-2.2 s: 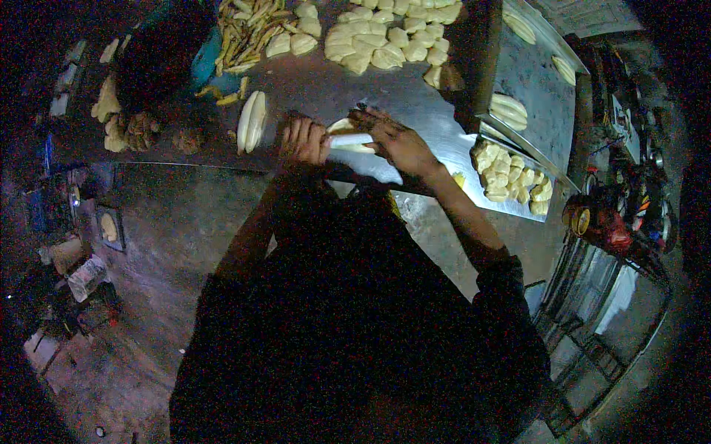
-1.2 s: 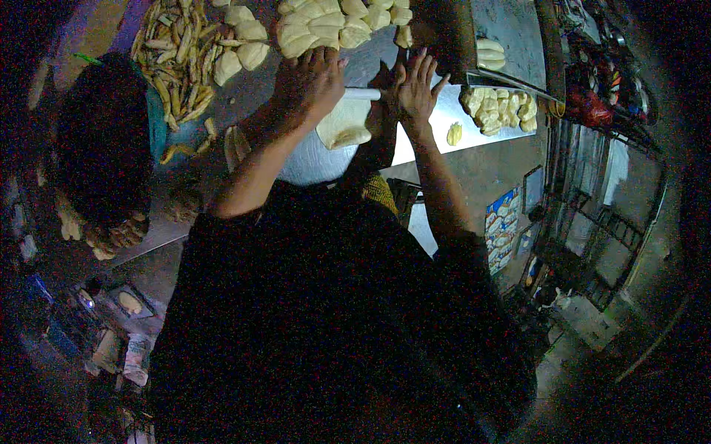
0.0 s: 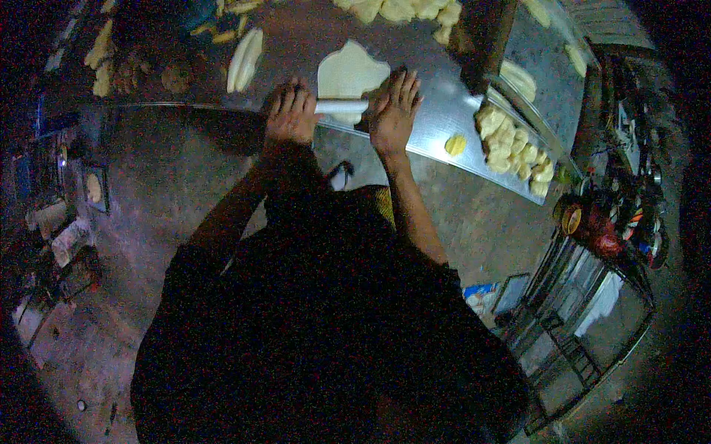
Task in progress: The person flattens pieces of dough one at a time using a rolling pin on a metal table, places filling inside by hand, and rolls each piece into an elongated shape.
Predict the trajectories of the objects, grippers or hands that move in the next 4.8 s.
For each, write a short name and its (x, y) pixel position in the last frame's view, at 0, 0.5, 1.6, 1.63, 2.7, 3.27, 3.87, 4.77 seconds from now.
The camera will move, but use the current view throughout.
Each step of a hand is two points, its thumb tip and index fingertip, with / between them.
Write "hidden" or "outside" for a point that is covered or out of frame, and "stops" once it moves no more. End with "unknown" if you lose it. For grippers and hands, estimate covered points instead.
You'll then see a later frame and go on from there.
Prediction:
white rolling pin: (339, 107) (356, 62) outside stops
filled dough piece: (350, 78) (350, 78) (343, 77) (344, 77) (341, 59) (296, 84) (280, 83) (554, 64)
pair of long dough rolls: (244, 60) (244, 60) (244, 60) (244, 60) (244, 60) (244, 60) (247, 76) (562, 58)
left hand: (327, 113)/(311, 91) (331, 27)/(312, 19) (332, 117)/(332, 104) (330, 115)/(329, 104) (328, 52)/(325, 34) (277, 107)/(268, 97) (251, 104)/(240, 97) (327, 29)/(326, 15)
right hand: (383, 98)/(403, 73) (389, 33)/(413, 10) (341, 119)/(344, 99) (340, 117)/(343, 99) (364, 54)/(368, 38) (274, 49)/(275, 47) (257, 49)/(253, 46) (526, 28)/(531, 26)

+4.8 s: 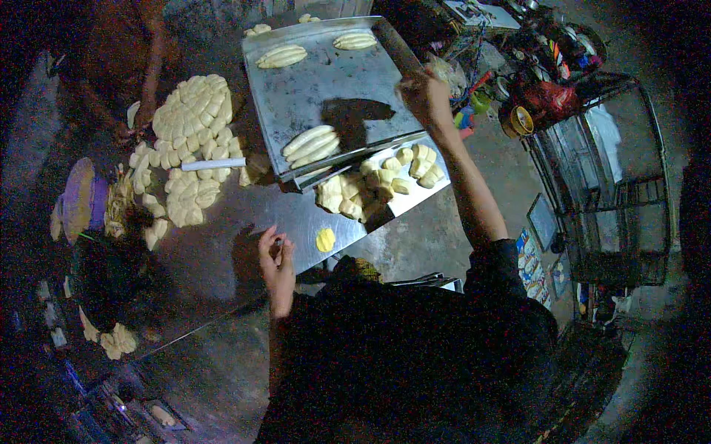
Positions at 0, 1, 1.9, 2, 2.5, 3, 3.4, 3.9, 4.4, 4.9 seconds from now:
filled dough piece: (438, 75) (472, 94) (472, 94) (472, 94) (452, 99) (460, 89) (475, 91) stops
pair of long dough rolls: (441, 69) (466, 83) (466, 83) (466, 83) (451, 87) (462, 78) (471, 84) stops
pale dough piece: hidden hidden hidden hidden hidden hidden (472, 138) (409, 194) (461, 161) (460, 137)
small dough ball: hidden hidden hidden hidden hidden hidden hidden (388, 202) (401, 136) (392, 141)
left hand: (286, 241)/(273, 227) (254, 240)/(254, 235) (392, 127)/(389, 119) (442, 95)/(440, 89) (452, 84)/(448, 75) (459, 85)/(457, 75) (455, 118)/(457, 109) (402, 210)/(393, 191) (412, 142)/(407, 129) (482, 161)/(452, 127)
right hand: (405, 89)/(406, 82) (361, 211)/(369, 186) (466, 105)/(464, 97) (487, 82)/(486, 78) (471, 84)/(468, 81) (488, 83)/(487, 81) (468, 140)/(477, 138) (414, 197)/(409, 185) (470, 161)/(462, 147) (454, 140)/(445, 125)

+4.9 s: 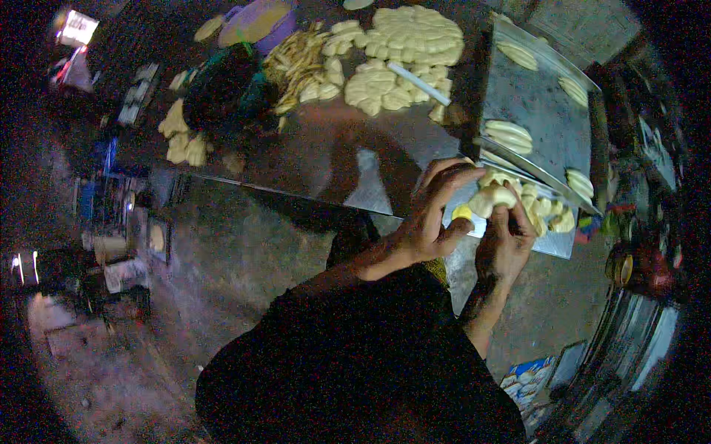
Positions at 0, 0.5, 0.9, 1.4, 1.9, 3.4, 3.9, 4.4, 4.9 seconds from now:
pale dough piece: (492, 200) (314, 163) (278, 114) (269, 106) (261, 99) (254, 102) (256, 118) (319, 139) (418, 172)
yellow banana strip: hidden hidden hidden hidden hidden (254, 97) (255, 113) (329, 138) (426, 172)
yellow banana strip: hidden hidden hidden hidden hidden (240, 127) (227, 123) (308, 145) (402, 169)
dark chocolate filling: hidden hidden hidden hidden (258, 105) (253, 106) (253, 125) (317, 141) (415, 168)
left hand: (481, 232)/(482, 180) (334, 169)/(337, 139) (257, 130)/(255, 119) (240, 137)/(238, 128) (259, 141)/(256, 136) (240, 138)/(238, 131) (226, 119)/(231, 111) (287, 121)/(323, 124) (391, 165)/(398, 151)
right hand: (491, 202)/(497, 183) (321, 146)/(335, 108) (275, 102)/(279, 91) (222, 119)/(226, 121) (258, 87)/(252, 86) (252, 79)/(259, 77) (252, 99)/(262, 96) (339, 123)/(336, 123) (436, 195)/(444, 160)

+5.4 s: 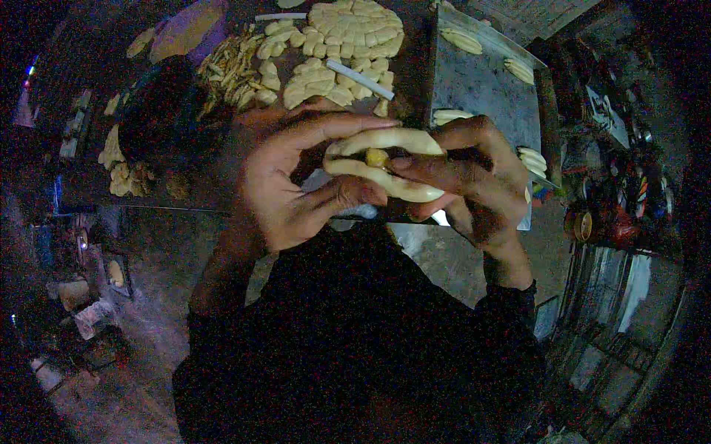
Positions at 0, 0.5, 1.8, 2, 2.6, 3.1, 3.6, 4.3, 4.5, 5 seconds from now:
white rolling pin: (360, 79) (360, 79) (360, 79) (360, 79) (360, 79) (360, 79) (360, 79) (327, 121) (332, 133) (310, 149)
pale dough piece: (384, 164) (321, 121) (313, 179) (319, 180) (316, 176) (310, 174) stops
left hand: (382, 200)/(378, 121) (306, 135)/(302, 103) (311, 171)/(301, 156) (308, 166)/(281, 135) (307, 171)/(274, 139) (303, 164)/(270, 138) (308, 161)/(277, 138) (301, 168)/(261, 150) (296, 164)/(250, 153) (287, 166)/(253, 166)
right hand: (401, 214)/(401, 164) (333, 144)/(347, 60) (329, 176)/(349, 166) (338, 175)/(359, 163) (328, 175)/(351, 156) (323, 163)/(337, 147) (322, 164)/(339, 141) (336, 144)/(354, 127) (321, 164)/(345, 150) (331, 158)/(331, 143)

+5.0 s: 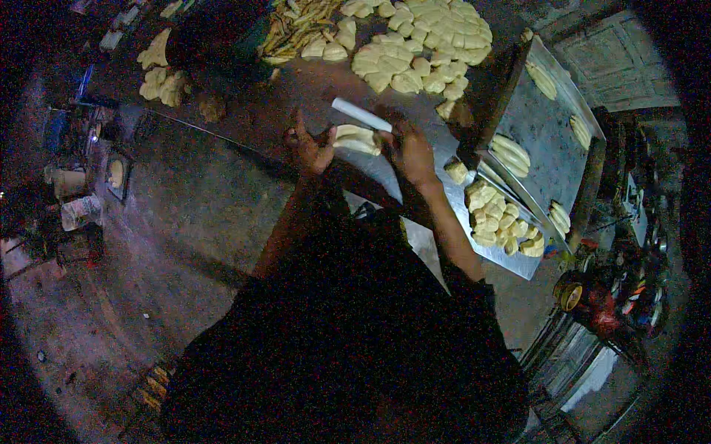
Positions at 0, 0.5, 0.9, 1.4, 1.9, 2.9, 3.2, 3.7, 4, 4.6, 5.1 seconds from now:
white rolling pin: (369, 118) (347, 115) (329, 99) (377, 113) (348, 139) (362, 121) (369, 117) (351, 151) (345, 170) (360, 123) (340, 108)
left hand: (336, 125)/(301, 112) (343, 126)/(328, 106) (339, 121)/(333, 101) (375, 100)/(369, 92) (336, 122)/(328, 97) (350, 84)/(336, 78) (359, 109)/(357, 94) (342, 119)/(330, 92) (331, 164)/(322, 136) (353, 89)/(341, 80) (317, 103)/(315, 99)
right hand: (384, 135)/(389, 121) (366, 97)/(362, 69) (364, 121)/(374, 93) (429, 109)/(457, 102) (387, 125)/(411, 106) (406, 94)/(433, 82) (413, 90)/(445, 82) (387, 128)/(411, 107) (377, 167)/(403, 144) (398, 102)/(422, 80) (364, 134)/(371, 113)

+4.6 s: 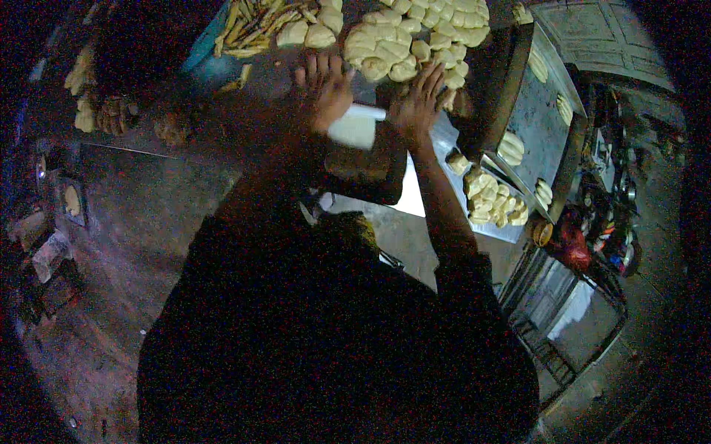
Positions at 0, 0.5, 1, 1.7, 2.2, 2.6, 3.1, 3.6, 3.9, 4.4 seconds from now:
white rolling pin: (364, 111) (345, 99) (441, 61) stops
pale dough piece: (352, 139) (352, 139) (347, 135) (351, 125) (349, 108) (294, 103) (259, 81) (264, 90) (261, 101) (261, 101)
left hand: (352, 71)/(335, 61) (316, 95)/(311, 88) (325, 172)/(326, 161) (354, 134)/(358, 109) (351, 116)/(349, 98) (234, 106)/(238, 101) (269, 87)/(253, 82) (266, 93)/(247, 80) (238, 101)/(232, 90) (319, 92)/(324, 81)
right hand: (404, 86)/(433, 64) (368, 120)/(373, 97) (359, 168)/(369, 138) (346, 128)/(364, 94) (359, 118)/(363, 92) (283, 123)/(290, 112) (420, 205)/(440, 191) (395, 189)/(412, 160) (345, 160)/(343, 123) (444, 161)/(441, 149)

